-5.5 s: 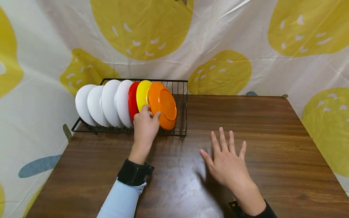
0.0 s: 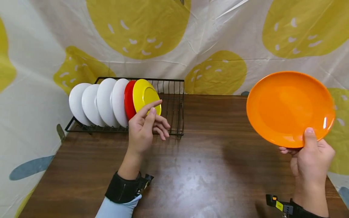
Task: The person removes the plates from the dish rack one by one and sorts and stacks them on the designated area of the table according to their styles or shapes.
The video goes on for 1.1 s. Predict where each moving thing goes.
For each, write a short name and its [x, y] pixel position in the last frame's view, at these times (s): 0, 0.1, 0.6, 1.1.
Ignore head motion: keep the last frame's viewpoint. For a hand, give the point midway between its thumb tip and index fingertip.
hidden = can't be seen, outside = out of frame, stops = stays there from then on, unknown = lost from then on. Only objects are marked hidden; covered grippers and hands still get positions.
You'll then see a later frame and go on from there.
orange plate: [290, 110] [290, 109] [284, 110] [273, 122]
right hand: [293, 123] [293, 123] [287, 121] [276, 132]

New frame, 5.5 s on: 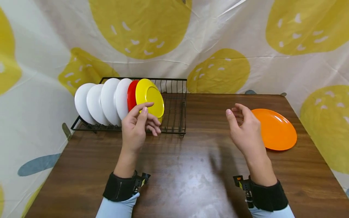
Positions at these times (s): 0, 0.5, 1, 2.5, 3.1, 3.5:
yellow plate: [150, 99] [150, 99] [150, 102] [148, 95] [153, 76] [177, 89]
left hand: [150, 107] [145, 104] [140, 101] [140, 100] [147, 99] [161, 109]
right hand: [224, 107] [228, 109] [227, 111] [227, 114] [224, 115] [223, 116]

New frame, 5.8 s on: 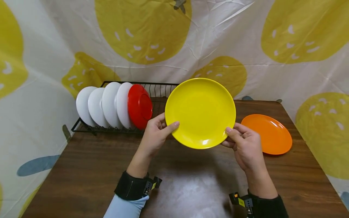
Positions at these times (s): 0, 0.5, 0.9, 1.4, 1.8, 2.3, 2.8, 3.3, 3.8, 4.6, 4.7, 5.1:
yellow plate: [200, 113] [203, 115] [204, 116] [206, 116] [237, 107] [285, 109] [274, 129] [271, 137] [270, 137] [269, 136] stops
left hand: [176, 119] [178, 120] [180, 121] [179, 118] [169, 110] [163, 107] unknown
right hand: [219, 123] [221, 124] [222, 125] [223, 124] [246, 122] [287, 126] [278, 140] [277, 146] [277, 146] [278, 145] [278, 145] [282, 143]

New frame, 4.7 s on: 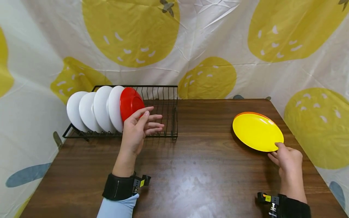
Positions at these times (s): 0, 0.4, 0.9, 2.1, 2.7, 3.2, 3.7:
red plate: [131, 104] [131, 104] [131, 104] [131, 104] [134, 110] [130, 101] [125, 75]
left hand: [150, 109] [148, 109] [134, 107] [122, 108] [131, 115] [127, 110] [123, 98]
right hand: [268, 140] [272, 138] [271, 128] [222, 117] stops

